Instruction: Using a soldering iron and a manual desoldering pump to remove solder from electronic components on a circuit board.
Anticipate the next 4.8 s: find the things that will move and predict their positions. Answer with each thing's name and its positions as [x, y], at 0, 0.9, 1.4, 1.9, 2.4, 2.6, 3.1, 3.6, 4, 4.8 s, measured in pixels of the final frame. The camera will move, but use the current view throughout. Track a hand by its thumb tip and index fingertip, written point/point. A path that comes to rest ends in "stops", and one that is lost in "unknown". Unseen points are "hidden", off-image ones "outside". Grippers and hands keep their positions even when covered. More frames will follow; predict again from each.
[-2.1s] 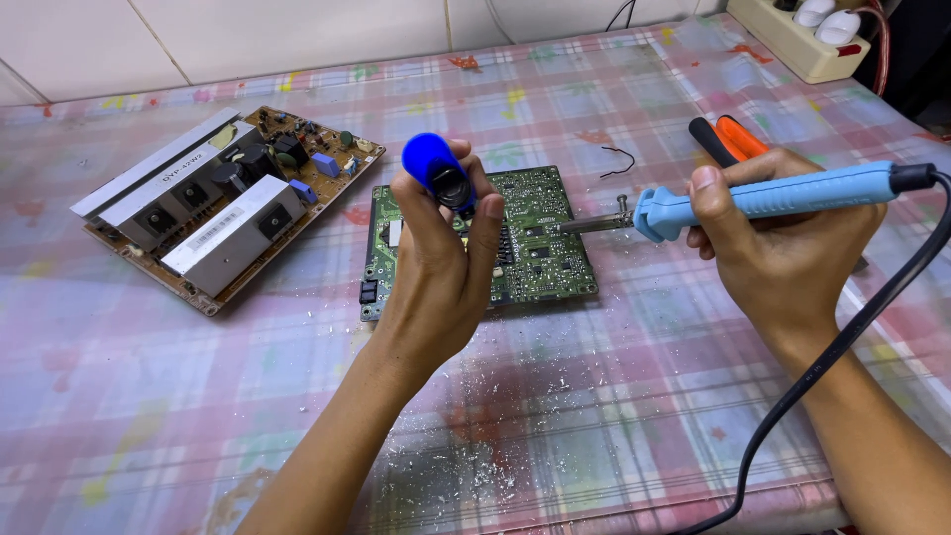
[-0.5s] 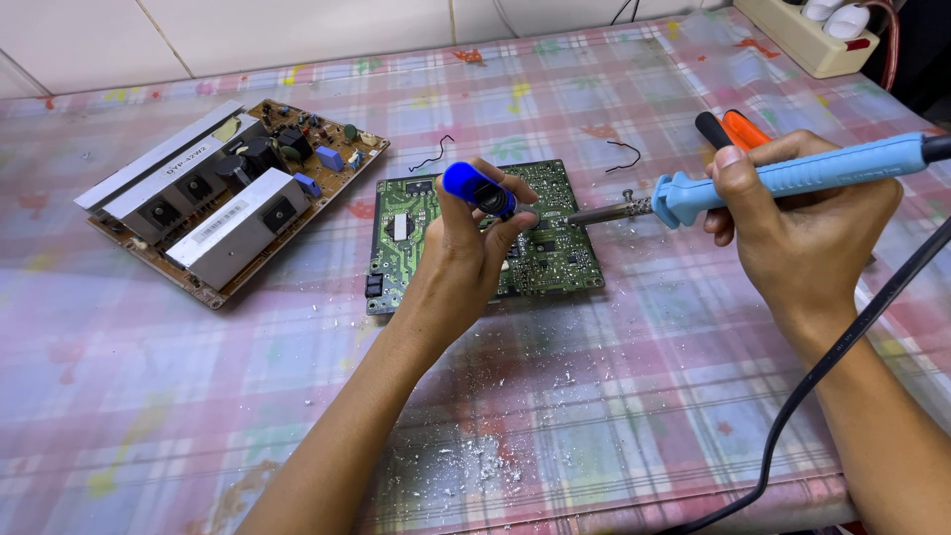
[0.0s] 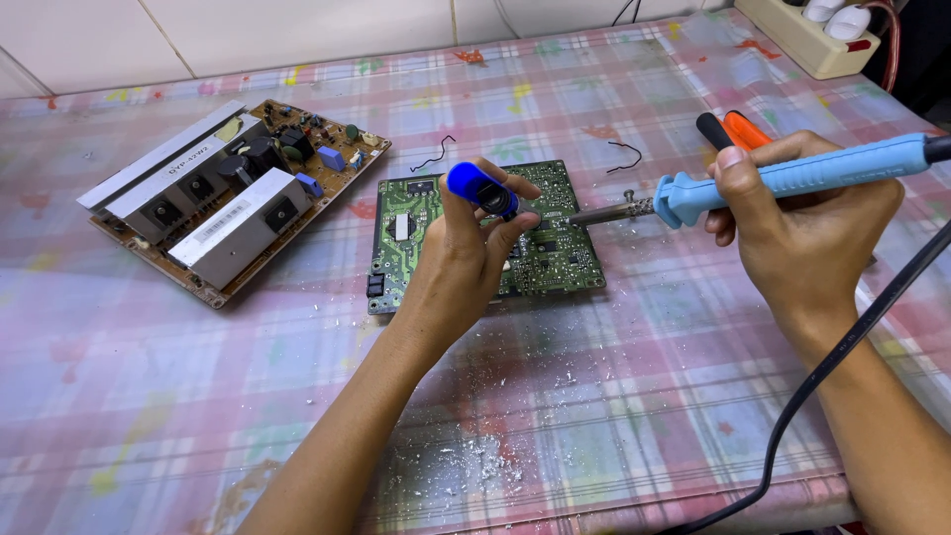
light blue soldering iron: [750, 183] [746, 189] [741, 194] [741, 193] [744, 190] [738, 193] [750, 169] [733, 141] [735, 151] [723, 194]
blue desoldering pump: [495, 198] [492, 195] [489, 195] [488, 193] [491, 195] [491, 194] [490, 194] [486, 187] stops
left hand: [526, 217]/[496, 195] [525, 212]/[495, 183] [517, 207]/[490, 178] [516, 208]/[491, 178] [520, 207]/[491, 177] [520, 207]/[492, 177] [517, 205]/[492, 178] [512, 198]/[486, 172] [507, 193]/[480, 167] [507, 191]/[480, 163]
right hand: [724, 139]/[727, 179] [715, 143]/[719, 185] [705, 156]/[716, 189] [711, 151]/[721, 189] [711, 145]/[716, 186] [705, 146]/[713, 189] [751, 140]/[738, 168] [739, 106]/[721, 133] [745, 121]/[722, 137] [697, 144]/[697, 181]

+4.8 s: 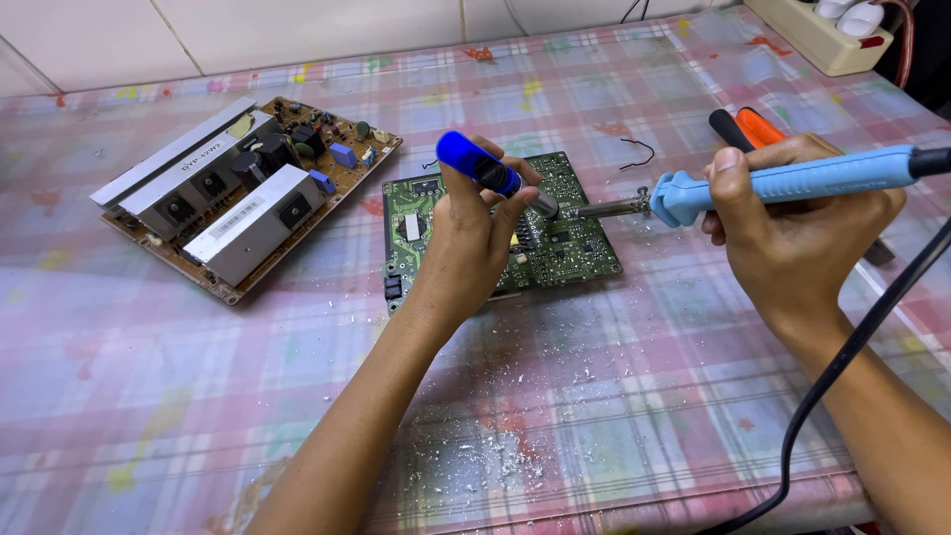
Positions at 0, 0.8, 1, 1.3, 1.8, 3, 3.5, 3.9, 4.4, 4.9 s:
light blue soldering iron: [746, 189] [625, 166] [635, 163] [653, 145] [668, 96] [690, 116] [707, 113] [713, 114] [697, 120] [701, 122]
blue desoldering pump: [499, 178] [488, 173] [489, 173] [485, 170] [481, 165] [493, 168] [499, 170] [562, 118] [438, 131] [438, 138]
green circuit board: [513, 233] [491, 232] stops
left hand: [526, 187]/[499, 159] [518, 189]/[490, 159] [520, 188]/[491, 160] [515, 187]/[486, 154] [507, 181]/[482, 146] [517, 178]/[492, 150] [525, 183]/[500, 154] [579, 148]/[556, 98] [471, 133]/[430, 114] [470, 142]/[433, 120]
right hand: [721, 139]/[719, 176] [592, 128]/[627, 166] [597, 126]/[632, 168] [616, 113]/[642, 158] [636, 75]/[655, 117] [656, 75]/[675, 127] [681, 68]/[692, 120] [687, 74]/[701, 125] [674, 80]/[680, 135] [678, 76]/[684, 138]

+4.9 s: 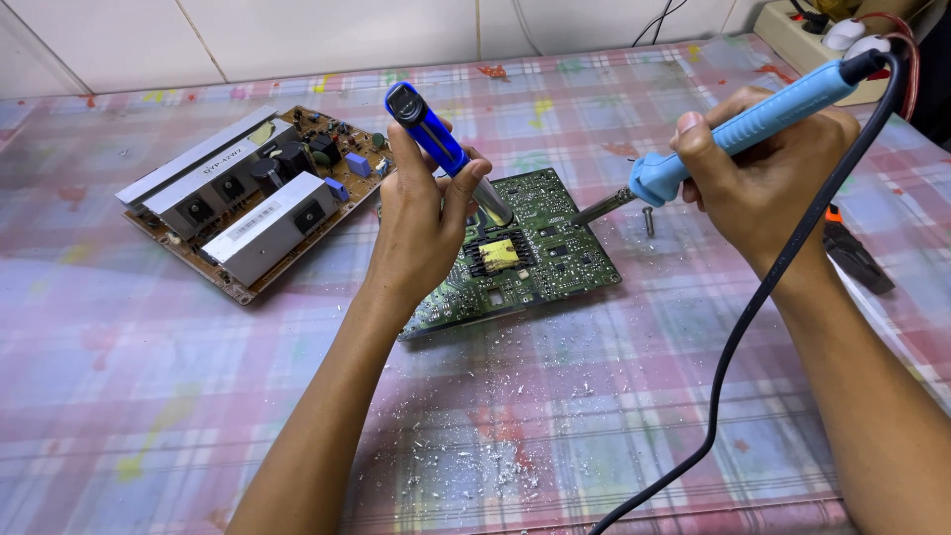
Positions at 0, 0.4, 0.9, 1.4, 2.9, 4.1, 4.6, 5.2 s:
light blue soldering iron: [703, 150] [702, 151] [699, 149] [682, 148] [681, 120] [725, 132] stops
blue desoldering pump: [450, 155] [449, 155] [451, 155] [453, 156] [428, 159] [380, 155] [488, 156] [505, 168]
left hand: [481, 160]/[446, 138] [480, 162]/[446, 143] [478, 166]/[438, 135] [482, 167]/[442, 131] [448, 148]/[417, 141] [366, 151]/[340, 146] [525, 166]/[493, 128] [534, 178]/[507, 157]
right hand: [682, 107]/[687, 165] [684, 105]/[687, 166] [677, 106]/[683, 164] [655, 112]/[667, 163] [654, 94]/[666, 136] [730, 104]/[712, 130] [723, 93]/[711, 129] [723, 98]/[711, 129]

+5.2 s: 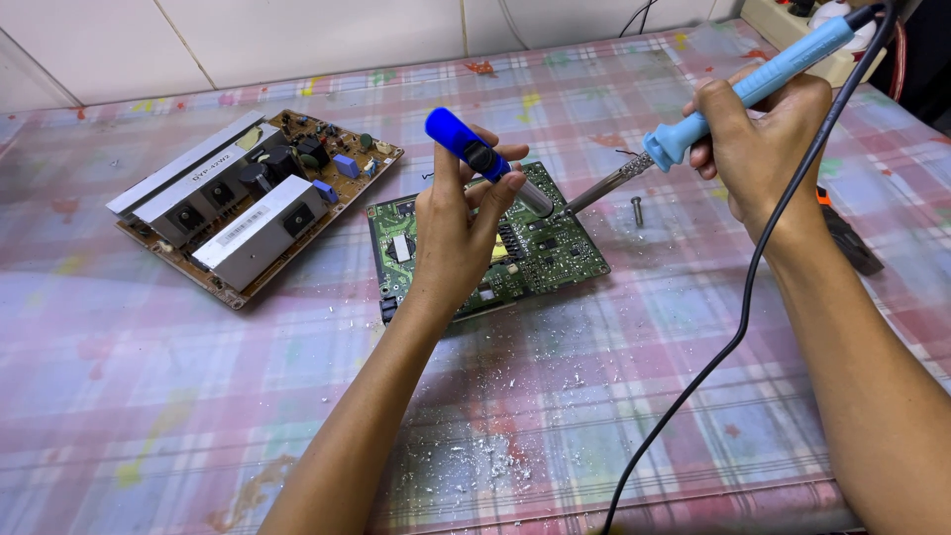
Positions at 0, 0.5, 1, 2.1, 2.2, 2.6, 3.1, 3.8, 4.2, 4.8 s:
light blue soldering iron: [703, 120] [703, 120] [705, 120] [706, 120] [706, 120] [703, 120] [662, 103] [607, 104] [665, 113] [685, 125]
blue desoldering pump: [489, 163] [491, 164] [517, 158] [461, 159] [461, 159] [461, 158] [461, 159] [400, 135] [407, 155] [380, 146]
left hand: [518, 172]/[491, 153] [520, 174]/[493, 152] [539, 167]/[523, 140] [487, 170]/[466, 144] [487, 170]/[466, 145] [488, 170]/[467, 145] [485, 170]/[467, 143] [414, 125]/[421, 164] [422, 137]/[390, 202] [365, 149]/[356, 161]
right hand: [705, 86]/[694, 117] [706, 81]/[695, 116] [702, 85]/[701, 118] [704, 84]/[698, 116] [705, 84]/[699, 117] [704, 82]/[697, 118] [634, 83]/[642, 121] [575, 98]/[592, 116] [637, 93]/[643, 132] [656, 94]/[660, 140]

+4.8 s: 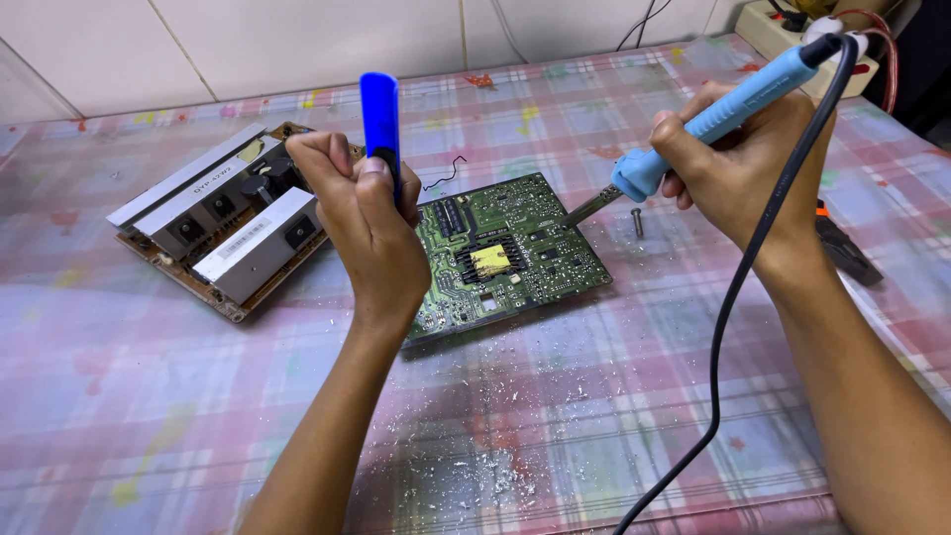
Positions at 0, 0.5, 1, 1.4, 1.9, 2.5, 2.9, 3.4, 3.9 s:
light blue soldering iron: [684, 141] [679, 145] [663, 156] [604, 154] [624, 138] [648, 154] stops
blue desoldering pump: [383, 160] [460, 158] [450, 159] [445, 156] [464, 162] [436, 154] [436, 155] [463, 165] [485, 169]
left hand: [369, 163]/[360, 175] [481, 178]/[453, 136] [473, 172]/[464, 145] [468, 171]/[459, 144] [486, 184]/[476, 154] [448, 187]/[443, 151] [454, 182]/[446, 146] [484, 192]/[474, 165] [498, 207]/[495, 173]
right hand: [655, 111]/[659, 155] [648, 112]/[660, 160] [611, 137]/[636, 171] [571, 144]/[603, 167] [594, 128]/[618, 157] [618, 126]/[624, 169] [630, 118]/[640, 168] [628, 120]/[631, 162] [607, 134]/[627, 166]

